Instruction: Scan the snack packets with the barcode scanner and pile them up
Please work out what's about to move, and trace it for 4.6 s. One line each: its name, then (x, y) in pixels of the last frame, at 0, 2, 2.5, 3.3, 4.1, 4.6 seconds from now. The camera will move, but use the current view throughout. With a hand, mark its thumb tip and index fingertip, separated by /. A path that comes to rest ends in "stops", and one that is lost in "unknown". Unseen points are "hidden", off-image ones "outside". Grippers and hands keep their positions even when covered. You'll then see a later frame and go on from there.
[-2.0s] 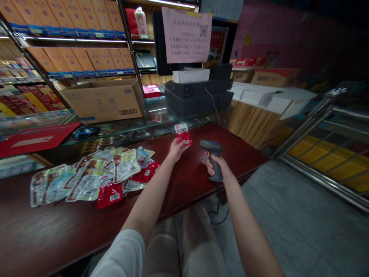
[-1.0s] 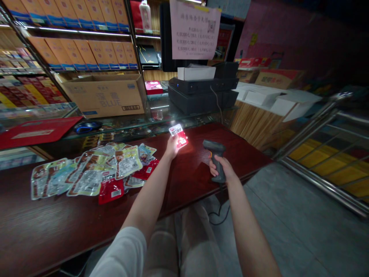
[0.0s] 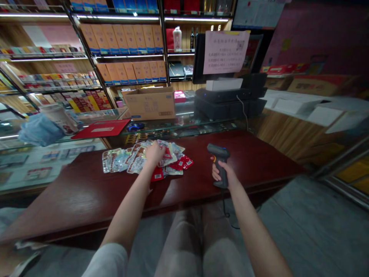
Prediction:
black barcode scanner: (220, 162) (185, 155) (195, 146) (180, 152) (175, 158) (190, 163)
yellow and clear snack packet: hidden (177, 163) (177, 163) (192, 162) (210, 141) (213, 139)
heap of assorted snack packets: (138, 158) (154, 164) (152, 159) stops
left hand: (163, 147)/(158, 144) (148, 149)/(145, 151) (170, 146)/(171, 144) (181, 164)/(181, 155) (171, 157)/(179, 165) (187, 161)/(193, 173)
right hand: (218, 162)/(212, 159) (176, 147)/(176, 150) (190, 136)/(188, 138) (193, 151)/(192, 148) (209, 140)/(213, 136) (216, 137)/(217, 136)

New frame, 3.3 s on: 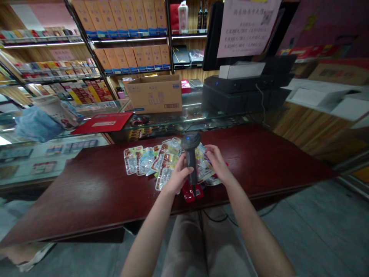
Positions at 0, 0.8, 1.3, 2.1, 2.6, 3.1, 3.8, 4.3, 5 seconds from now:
black barcode scanner: (191, 153) (187, 161) (204, 166) (207, 157) (196, 145) (191, 144) (190, 142) (205, 149) (206, 151)
yellow and clear snack packet: (204, 162) (228, 140) (232, 137) (238, 140) (245, 145) (262, 143) stops
light blue spouted pouch: hidden (206, 153) (206, 153) (206, 153) (206, 153) (206, 152) (227, 140) (241, 135) (242, 136)
left hand: (194, 168)/(192, 156) (184, 160)/(192, 168) (201, 165)/(207, 178) (208, 153)/(209, 159) (199, 136)/(200, 143) (192, 135)/(194, 143) (191, 135)/(193, 142) (207, 145)/(206, 151) (208, 146)/(207, 154)
right hand: (206, 151)/(204, 147) (224, 138)/(228, 133) (231, 133)/(231, 133) (236, 135)/(238, 134) (244, 145)/(253, 140) (199, 153)/(203, 147) (217, 144)/(222, 138) (241, 132)/(238, 130) (242, 132)/(243, 130)

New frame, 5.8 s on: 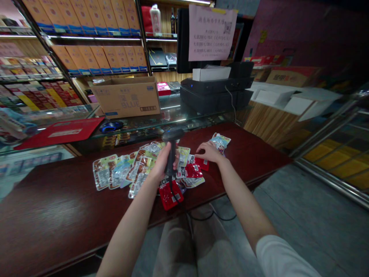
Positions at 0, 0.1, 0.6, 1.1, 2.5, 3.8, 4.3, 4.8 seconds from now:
black barcode scanner: (171, 148) (170, 147) (171, 147) (183, 153) (175, 148) (161, 155) (167, 159) (176, 162)
red snack packet: (200, 162) (200, 163) (207, 143) (214, 137) (215, 143) (221, 142) stops
yellow and clear snack packet: (184, 155) (184, 155) (184, 155) (184, 155) (184, 155) (180, 160) (195, 150) (201, 145)
left hand: (173, 140)/(176, 148) (171, 140)/(174, 149) (172, 141)/(176, 152) (184, 148)/(186, 155) (176, 143)/(177, 154) (159, 149)/(165, 159) (166, 156)/(173, 161) (174, 160)/(177, 165)
right hand: (195, 155)/(197, 154) (195, 159)/(197, 156) (205, 141)/(208, 139) (213, 135)/(219, 133) (218, 138)/(225, 129) (186, 154)/(190, 147) (209, 133)/(209, 136) (208, 133)/(207, 133)

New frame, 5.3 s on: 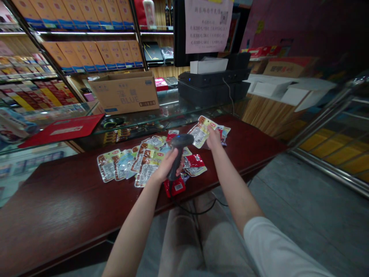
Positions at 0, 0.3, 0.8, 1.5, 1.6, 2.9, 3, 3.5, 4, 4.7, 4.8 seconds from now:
black barcode scanner: (179, 152) (172, 148) (169, 149) (169, 147) (168, 147) (172, 148) (175, 149) (179, 150) (159, 144) stops
yellow and clear snack packet: (202, 132) (209, 131) (205, 139) stops
yellow and clear snack packet: (182, 149) (182, 149) (182, 149) (184, 150) (183, 150) (208, 127) (208, 127) (208, 128) (211, 136) (221, 135) (221, 135)
left hand: (179, 149)/(180, 155) (171, 145)/(177, 153) (167, 144)/(174, 156) (167, 136)/(172, 150) (166, 138)/(172, 151) (170, 142)/(178, 151) (172, 145)/(180, 152) (177, 147)/(183, 155) (155, 139)/(164, 150) (151, 139)/(160, 151) (152, 138)/(161, 150)
right hand: (207, 125)/(207, 125) (216, 124)/(218, 123) (215, 134)/(217, 123) (182, 152)/(184, 144) (184, 152)/(185, 141) (202, 137)/(209, 128) (202, 137)/(209, 128) (203, 137)/(211, 128) (208, 139)/(210, 130) (197, 143)/(196, 138) (194, 146)/(192, 142)

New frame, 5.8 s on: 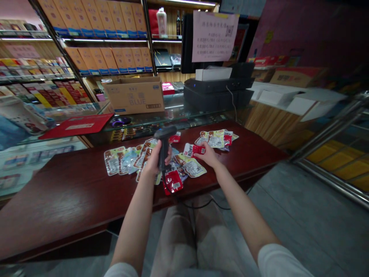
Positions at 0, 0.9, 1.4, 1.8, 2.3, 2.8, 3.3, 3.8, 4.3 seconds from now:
black barcode scanner: (164, 145) (177, 149) (179, 151) (180, 151) (180, 151) (180, 150) (166, 144) stops
red snack packet: (195, 150) (206, 132) (206, 133) (205, 132) (204, 131) (204, 131) (214, 135) (205, 130) (205, 130)
left hand: (162, 141)/(167, 151) (173, 146)/(179, 153) (175, 147)/(181, 158) (176, 148)/(182, 156) (176, 148)/(181, 161) (177, 148)/(181, 162) (164, 138)/(171, 147) stops
right hand: (195, 154)/(198, 147) (202, 141)/(213, 128) (203, 142)/(212, 129) (199, 142)/(210, 129) (199, 143)/(209, 130) (200, 143)/(208, 131) (212, 139)/(217, 133) (197, 149)/(199, 147) (188, 166)/(189, 161)

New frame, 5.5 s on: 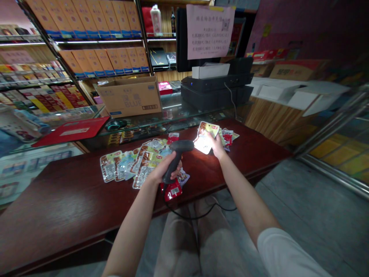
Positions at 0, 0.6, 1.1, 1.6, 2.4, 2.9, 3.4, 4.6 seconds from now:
black barcode scanner: (178, 156) (174, 153) (165, 146) (159, 142) (157, 143) (172, 150) (173, 151) (148, 142)
red snack packet: (173, 138) (173, 138) (173, 138) (173, 138) (173, 134) (192, 126) (191, 126) hidden
yellow and clear snack packet: (206, 137) (208, 135) (212, 140) (214, 137) (214, 137) (214, 137) (214, 137) hidden
left hand: (176, 151)/(178, 162) (172, 148)/(178, 155) (166, 137)/(171, 150) (157, 134)/(165, 141) (155, 137)/(162, 147) (173, 145)/(177, 151) (175, 145)/(178, 153) (145, 135)/(152, 145)
right hand: (207, 132)/(208, 130) (210, 131)/(213, 130) (215, 135)/(224, 128) (190, 133)/(191, 129) (177, 135)/(182, 129) (196, 127)/(201, 125) (194, 128)/(198, 126) (196, 133)/(194, 133)

